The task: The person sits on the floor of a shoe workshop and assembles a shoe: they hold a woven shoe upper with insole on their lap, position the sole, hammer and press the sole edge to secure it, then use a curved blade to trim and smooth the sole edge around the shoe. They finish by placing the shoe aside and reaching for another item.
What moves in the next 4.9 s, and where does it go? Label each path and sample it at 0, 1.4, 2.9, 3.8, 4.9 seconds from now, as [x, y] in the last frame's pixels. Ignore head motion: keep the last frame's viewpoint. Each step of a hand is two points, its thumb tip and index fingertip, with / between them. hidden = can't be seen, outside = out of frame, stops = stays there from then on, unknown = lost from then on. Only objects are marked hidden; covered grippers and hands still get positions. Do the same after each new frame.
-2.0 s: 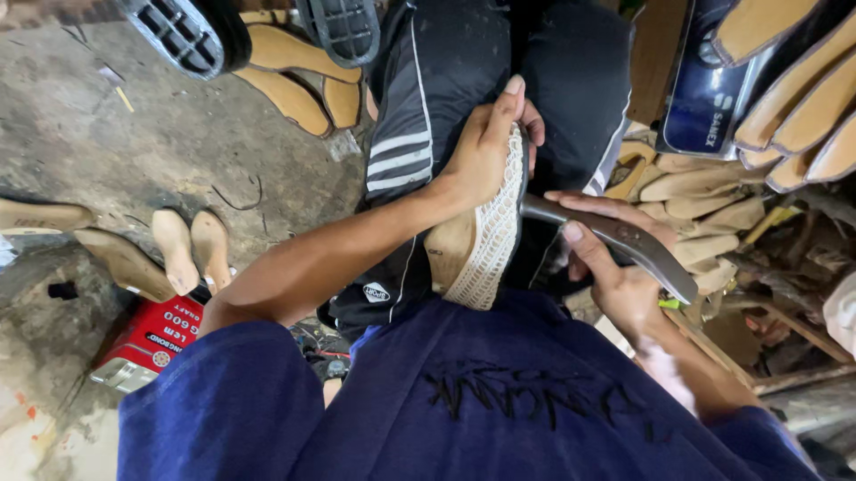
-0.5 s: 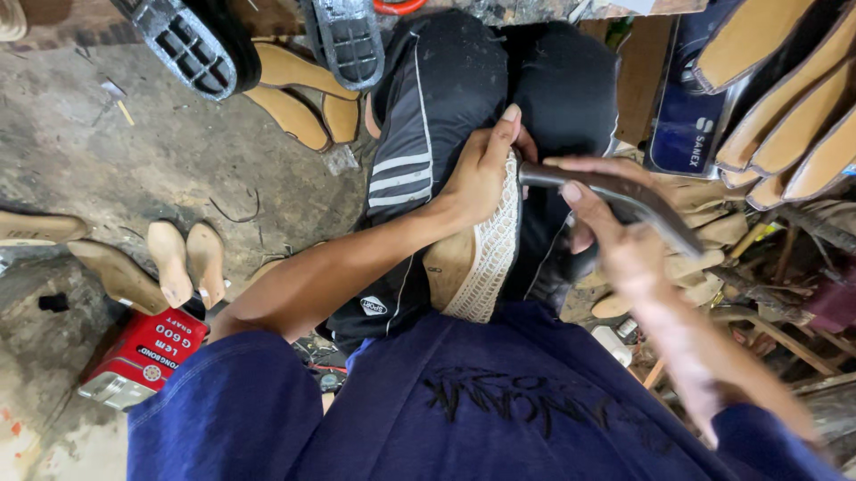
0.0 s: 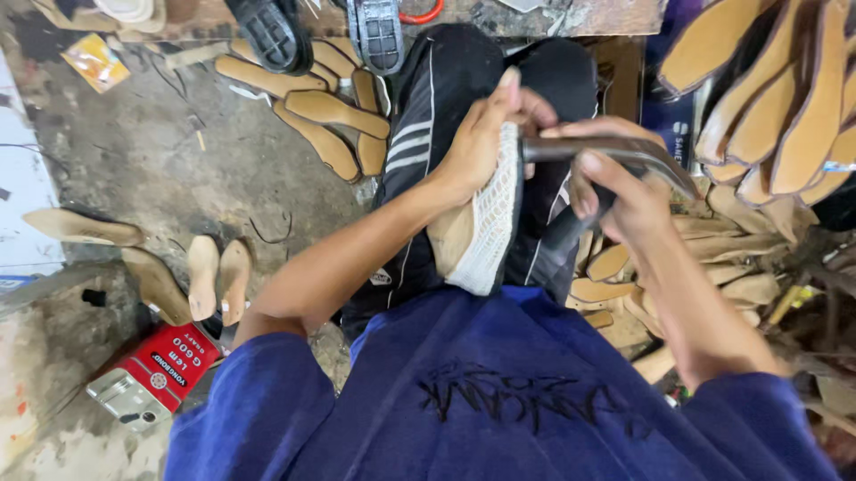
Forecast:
white woven shoe with black sole on a wooden last: [486, 216] [510, 176] [504, 192] [508, 178] [510, 173]
curved metal cobbler's hammer with black handle: [609, 154] [664, 318] [603, 335] [612, 297] [622, 236]
left hand: [509, 71]/[549, 122] [601, 176]/[597, 207] [514, 216]/[510, 199] [515, 228]/[506, 196] [518, 229]/[508, 196]
right hand: [587, 153]/[571, 128] [630, 288]/[634, 257] [576, 319]/[570, 295] [581, 281]/[577, 264] [574, 225]/[572, 212]

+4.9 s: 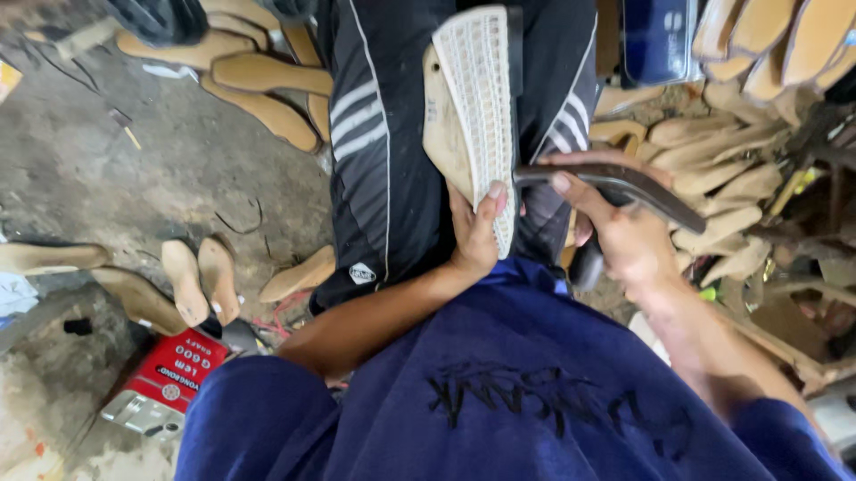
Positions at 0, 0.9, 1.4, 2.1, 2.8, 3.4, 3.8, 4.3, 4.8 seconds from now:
white woven shoe with black sole on a wooden last: [477, 123] [474, 123] [474, 201] [460, 190] [461, 177] [459, 177] [456, 180] [518, 193] [559, 180]
curved metal cobbler's hammer with black handle: [613, 183] [608, 116] [579, 194] [576, 174] [586, 132] [602, 96] [595, 67] [637, 193] [622, 200]
left hand: [496, 187]/[479, 149] [496, 182]/[482, 144] [444, 168]/[432, 138] [473, 110]/[475, 98] [474, 112]/[475, 93] [472, 123]/[472, 98] [457, 94]/[468, 85] [513, 159]/[526, 147] [556, 159]/[548, 161]
right hand: [557, 179]/[552, 163] [551, 112]/[553, 94] [585, 181]/[548, 167] [542, 174]/[534, 155] [546, 131]/[533, 120] [541, 113]/[533, 92] [531, 90]/[515, 76] [638, 201]/[620, 155] [642, 206]/[623, 164]

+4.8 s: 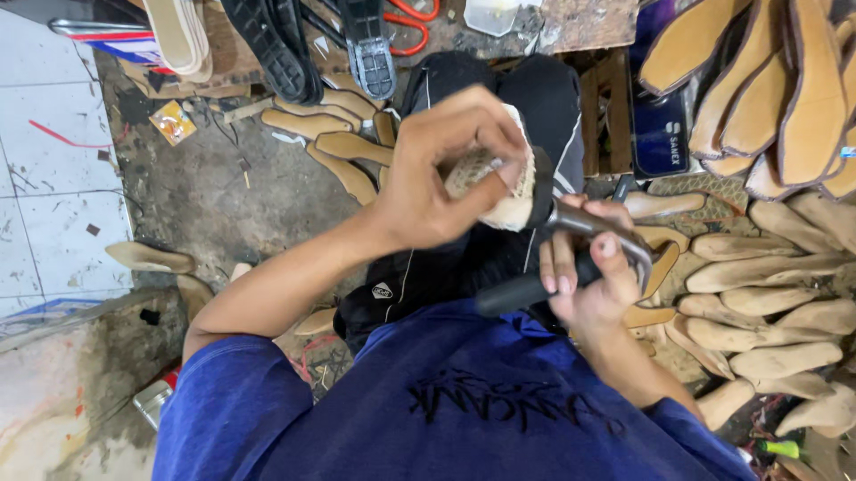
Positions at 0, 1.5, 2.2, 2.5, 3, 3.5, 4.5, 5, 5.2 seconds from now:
white woven shoe with black sole on a wooden last: [511, 180] [485, 192] [497, 214] [497, 206] [498, 215] [493, 204] [498, 226] stops
curved metal cobbler's hammer with black handle: [594, 238] [606, 258] [595, 306] [585, 293] [583, 281] [592, 264] [586, 270] [589, 247] [588, 230]
left hand: [509, 166]/[502, 165] [477, 236]/[476, 212] [492, 241]/[506, 225] [494, 240]/[506, 226] [493, 249]/[496, 232] [490, 240]/[500, 224] [494, 268]/[493, 250] [495, 275]/[495, 256] [496, 277]/[497, 258]
right hand: [609, 243]/[594, 209] [591, 275]/[574, 247] [561, 299]/[555, 284] [559, 285]/[548, 272] [554, 268]/[549, 255] [558, 263]/[548, 248] [549, 258]/[550, 245] [556, 235]/[555, 223] [556, 224]/[554, 213]

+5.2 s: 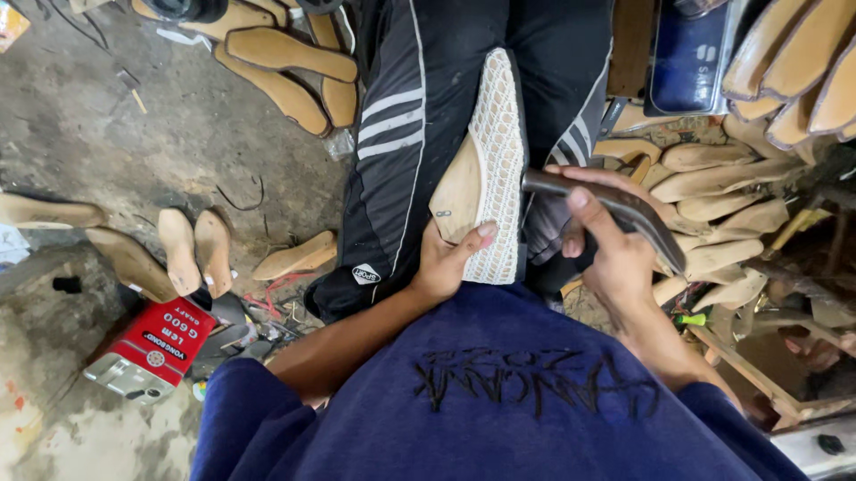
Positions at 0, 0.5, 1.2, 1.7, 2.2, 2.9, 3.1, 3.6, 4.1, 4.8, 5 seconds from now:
white woven shoe with black sole on a wooden last: [488, 171] [487, 174] [485, 172] [483, 164] [480, 162] [503, 66] [512, 17] [533, 24] [530, 21] [522, 26] [520, 20]
curved metal cobbler's hammer with black handle: [610, 204] [620, 198] [629, 168] [666, 140] [748, 151] [662, 136] [831, 243] [799, 195] [769, 248] [650, 142] [653, 133]
left hand: [484, 231]/[482, 206] [484, 232]/[481, 206] [483, 230]/[479, 202] [483, 219]/[479, 191] [481, 218]/[476, 187] [396, 87]/[385, 38] outside outside outside outside outside
right hand: [572, 197]/[568, 177] [566, 185]/[568, 164] [555, 166]/[556, 134] [579, 147]/[578, 122] [686, 120]/[690, 90] [605, 152]/[630, 134] [844, 248]/[818, 215] [698, 221]/[692, 174] [670, 189]/[665, 165] [632, 178]/[612, 179] [598, 160]/[607, 152]

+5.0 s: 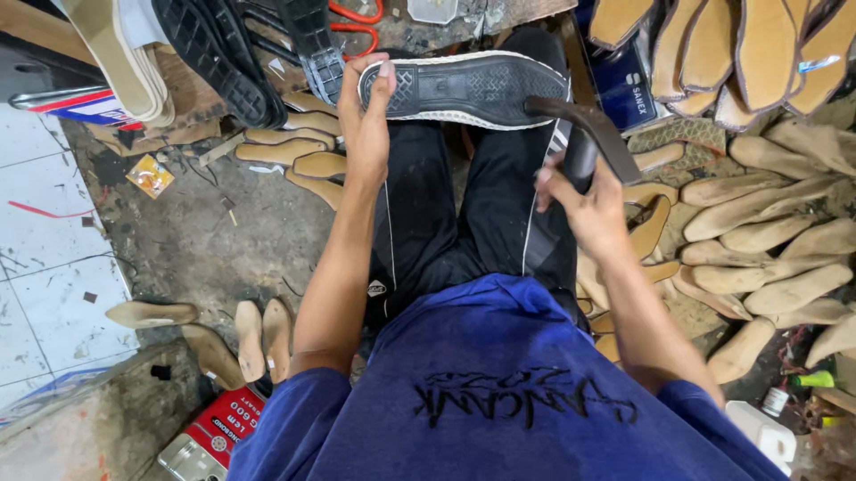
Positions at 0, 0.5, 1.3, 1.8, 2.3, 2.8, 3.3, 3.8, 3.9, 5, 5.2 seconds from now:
white woven shoe with black sole on a wooden last: [465, 90] [468, 98] [446, 82] [463, 82] [465, 80] [467, 83] [454, 92] [450, 86] stops
curved metal cobbler's hammer with black handle: [586, 136] [576, 118] [505, 84] [540, 142] [464, 124] [442, 118] [628, 176] [681, 125] outside [611, 113] [599, 132]
left hand: [381, 72]/[384, 59] [378, 63]/[397, 68] [377, 50]/[393, 53] [363, 48]/[381, 53] [352, 47]/[378, 41] [318, 67]/[373, 39] [373, 63]/[377, 60] [472, 126]/[497, 19] [468, 125]/[493, 24] stops
right hand: [551, 166]/[558, 161] [533, 118]/[535, 93] [469, 95]/[490, 74] [497, 171]/[474, 138] [449, 136]/[454, 117] [438, 155]/[445, 139] [557, 167]/[557, 160] [618, 148]/[615, 155] [776, 219]/[720, 176] [572, 142]/[571, 146] [580, 153]/[581, 146]

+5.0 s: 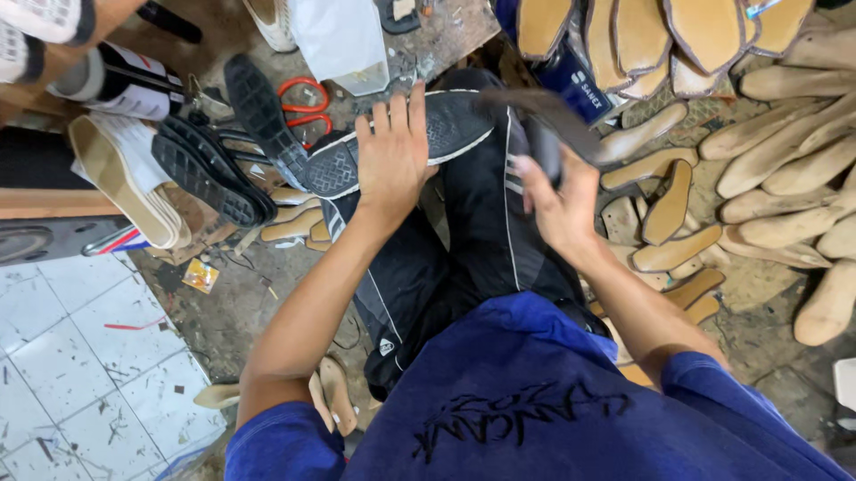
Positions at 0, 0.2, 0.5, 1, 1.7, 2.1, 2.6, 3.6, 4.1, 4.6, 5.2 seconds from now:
white woven shoe with black sole on a wooden last: [399, 143] [399, 139] [399, 139] [393, 129] [496, 223] [501, 220] [501, 220] [479, 215] [438, 231] stops
curved metal cobbler's hammer with black handle: [546, 127] [540, 149] [598, 138] [545, 177] [529, 325] stops
left hand: [431, 168]/[414, 78] [430, 168]/[413, 78] [430, 168]/[412, 76] [430, 151]/[430, 58] [509, 213]/[414, 115] [486, 202]/[418, 114] [425, 209]/[444, 164] [357, 160]/[408, 159] [389, 120]/[435, 140] [379, 120]/[421, 142] [361, 137]/[409, 147]
right hand: [523, 160]/[528, 162] [533, 170]/[536, 160] [541, 152]/[544, 153] [531, 204]/[539, 214] [544, 273]/[483, 246] [541, 275]/[512, 224] [540, 261]/[545, 235] [515, 247]/[507, 239] [550, 253]/[540, 238] [543, 269]/[527, 260] [563, 325]/[527, 311]

